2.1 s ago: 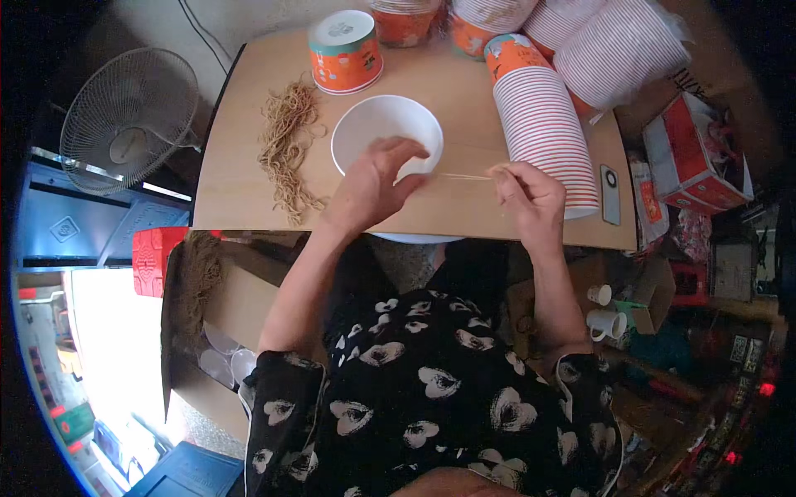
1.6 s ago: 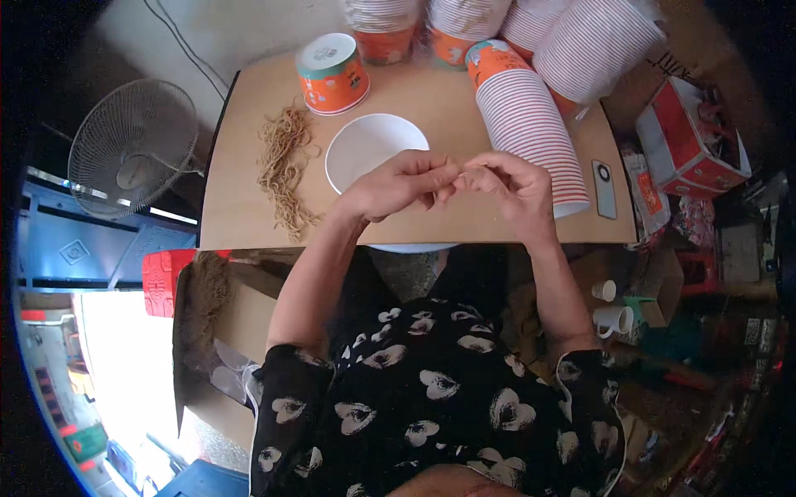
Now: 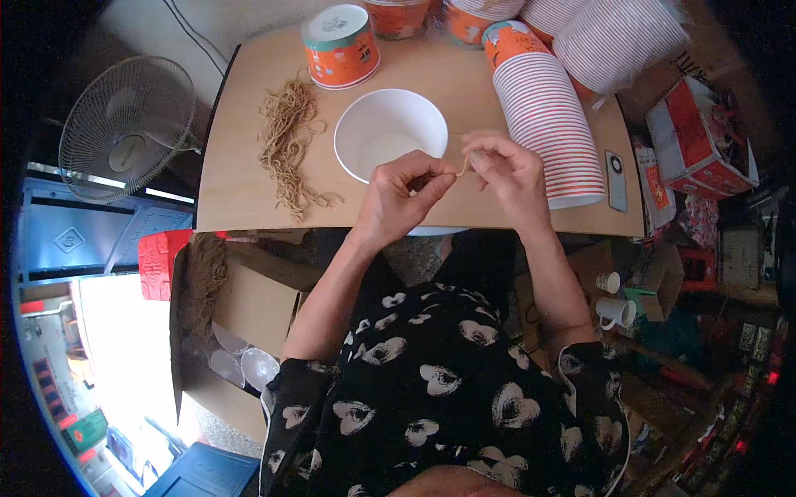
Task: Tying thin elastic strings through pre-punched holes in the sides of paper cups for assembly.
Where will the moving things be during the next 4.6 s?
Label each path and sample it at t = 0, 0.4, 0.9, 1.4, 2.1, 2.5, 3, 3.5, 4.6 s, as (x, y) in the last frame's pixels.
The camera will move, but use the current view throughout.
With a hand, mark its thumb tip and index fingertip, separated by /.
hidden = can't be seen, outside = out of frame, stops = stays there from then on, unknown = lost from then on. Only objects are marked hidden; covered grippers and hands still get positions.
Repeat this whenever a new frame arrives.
thin tan elastic string: (461, 171) (463, 175) (460, 175) (460, 168) (452, 170) (454, 173) (460, 174) (461, 177) (459, 187)
left hand: (449, 181)/(451, 173) (448, 179)/(452, 172) (449, 179)/(447, 163) (443, 175)/(441, 170) (441, 168)/(444, 165) (445, 174)/(446, 168) (454, 184)/(453, 175) (444, 174)/(451, 174) (450, 192)/(446, 190)
right hand: (475, 150)/(468, 146) (475, 160)/(467, 161) (462, 164)/(458, 162) (479, 148)/(469, 150) (458, 181)/(464, 169) (463, 180)/(466, 176) (469, 172)/(465, 176) (473, 159)/(466, 159) (471, 187)/(465, 182)

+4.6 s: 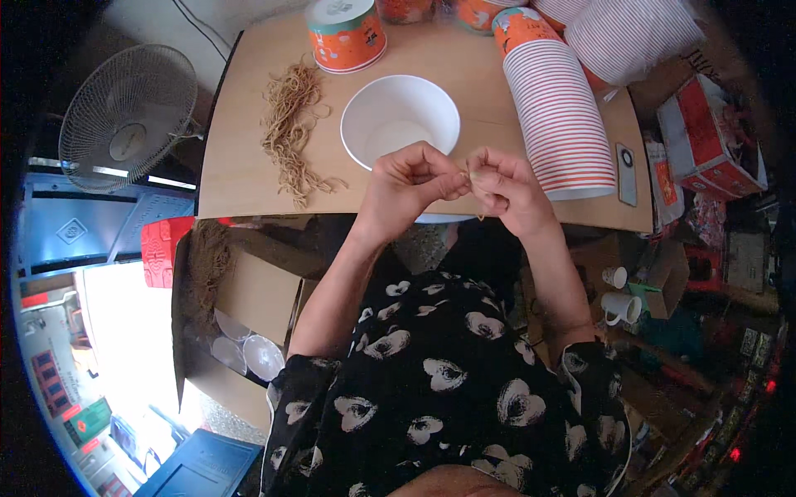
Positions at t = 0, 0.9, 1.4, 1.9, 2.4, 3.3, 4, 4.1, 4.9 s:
left hand: (459, 179)/(454, 176) (459, 178)/(459, 164) (456, 179)/(454, 170) (458, 184)/(456, 174) (450, 180)/(455, 166) (453, 187)/(454, 177) (451, 179)/(449, 172) (450, 178)/(449, 172) (451, 176)/(460, 152)
right hand: (481, 174)/(474, 169) (478, 164)/(474, 165) (473, 172)/(466, 169) (480, 176)/(478, 177) (482, 170)/(473, 171) (467, 184)/(467, 180) (471, 174)/(464, 171) (470, 175)/(466, 174) (482, 163)/(477, 163)

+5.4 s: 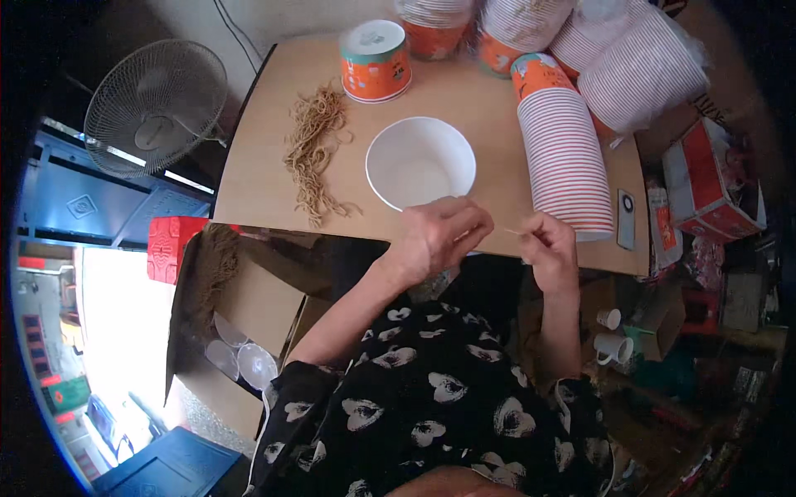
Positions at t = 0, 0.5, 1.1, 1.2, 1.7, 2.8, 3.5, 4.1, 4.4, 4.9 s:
orange paper cup with white interior: (420, 164) (418, 159) (405, 137) (401, 142) (408, 144) (408, 144) (382, 143) (376, 157) stops
thin tan elastic string: (507, 230) (533, 228) (528, 188) (516, 165) (500, 152) (442, 242) (388, 139) (385, 167) stops
left hand: (480, 230)/(482, 223) (443, 211)/(446, 204) (419, 191)/(420, 177) (443, 184)/(443, 166) (483, 224)/(482, 204) (430, 244)/(426, 243) (372, 175)/(372, 164) (368, 171)/(369, 166) (370, 173)/(371, 167) (377, 175)/(374, 166)
right hand: (516, 233)/(521, 239) (635, 264)/(625, 265) (604, 208)/(593, 197) (585, 188)/(575, 184) (543, 167)/(532, 168) (453, 243)/(453, 243) (408, 144)/(408, 134) (394, 178)/(401, 173) stops

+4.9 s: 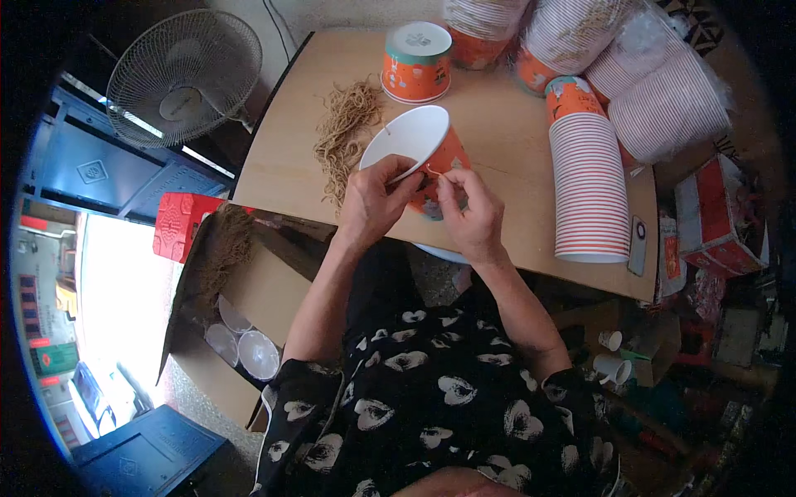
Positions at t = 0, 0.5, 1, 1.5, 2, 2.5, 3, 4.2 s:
orange paper cup with white interior: (419, 157) (423, 158) (425, 163) (459, 173) (470, 183) stops
thin tan elastic string: (434, 171) (438, 180) (443, 191) (480, 181) (473, 196) (470, 201) (459, 186) (477, 189)
left hand: (420, 177)/(417, 168) (422, 178)/(423, 170) (431, 193)/(426, 186) (446, 217)/(442, 209) (445, 201)/(442, 197) (457, 211)/(453, 200) (457, 177)/(459, 185) (462, 190)/(468, 205)
right hand: (443, 180)/(450, 179) (443, 187)/(448, 185) (457, 194)/(460, 190) (489, 149)/(487, 139) (472, 175)/(467, 171) (466, 190)/(463, 186) (469, 190)/(465, 185) (494, 178)/(489, 170)

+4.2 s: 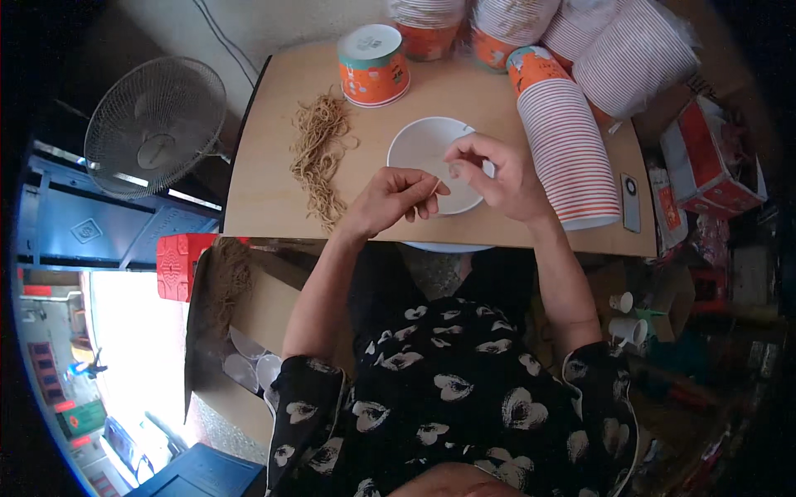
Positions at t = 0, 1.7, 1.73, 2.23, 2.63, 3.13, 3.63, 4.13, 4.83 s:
left hand: (432, 182)/(442, 195) (433, 186)/(446, 192) (432, 184)/(445, 190) (433, 190)/(436, 189) (434, 193)/(434, 188) (432, 190)/(429, 179) (430, 191)/(433, 181) (428, 188)/(427, 189) (431, 192)/(435, 187)
right hand: (458, 164)/(452, 157) (467, 180)/(467, 186) (467, 178)/(467, 183) (462, 169)/(459, 173) (454, 167)/(451, 173) (443, 179)/(442, 186) (442, 179)/(442, 188) (461, 165)/(458, 156) (452, 198)/(454, 190)

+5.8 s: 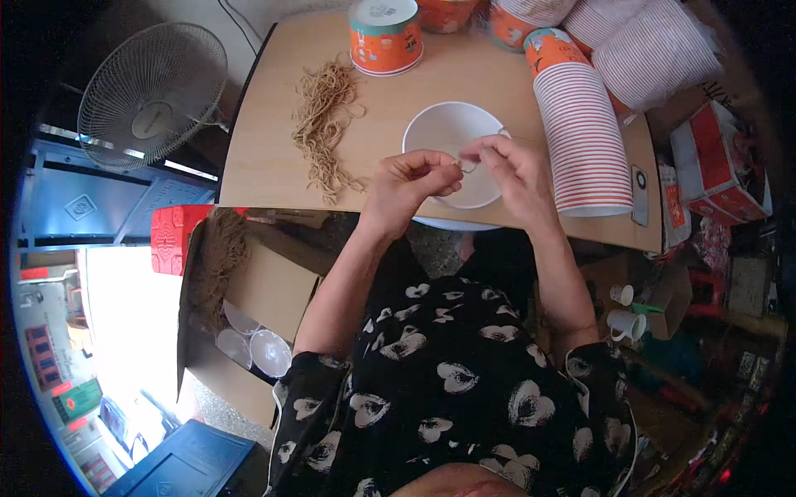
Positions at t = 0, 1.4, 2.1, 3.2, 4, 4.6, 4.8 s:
thin tan elastic string: (468, 170) (463, 179) (457, 172) (462, 172) (466, 173) (476, 176) (510, 156)
left hand: (453, 171)/(456, 168) (453, 176)/(448, 172) (452, 175)/(451, 170) (448, 174)/(452, 164) (448, 188)/(459, 146) (459, 178)/(460, 170) (437, 175)/(438, 170)
right hand: (482, 150)/(473, 148) (470, 165)/(462, 162) (466, 167)/(460, 172) (473, 168)/(469, 169) (479, 161)/(475, 162) (486, 178)/(493, 177) (532, 156)/(531, 158)

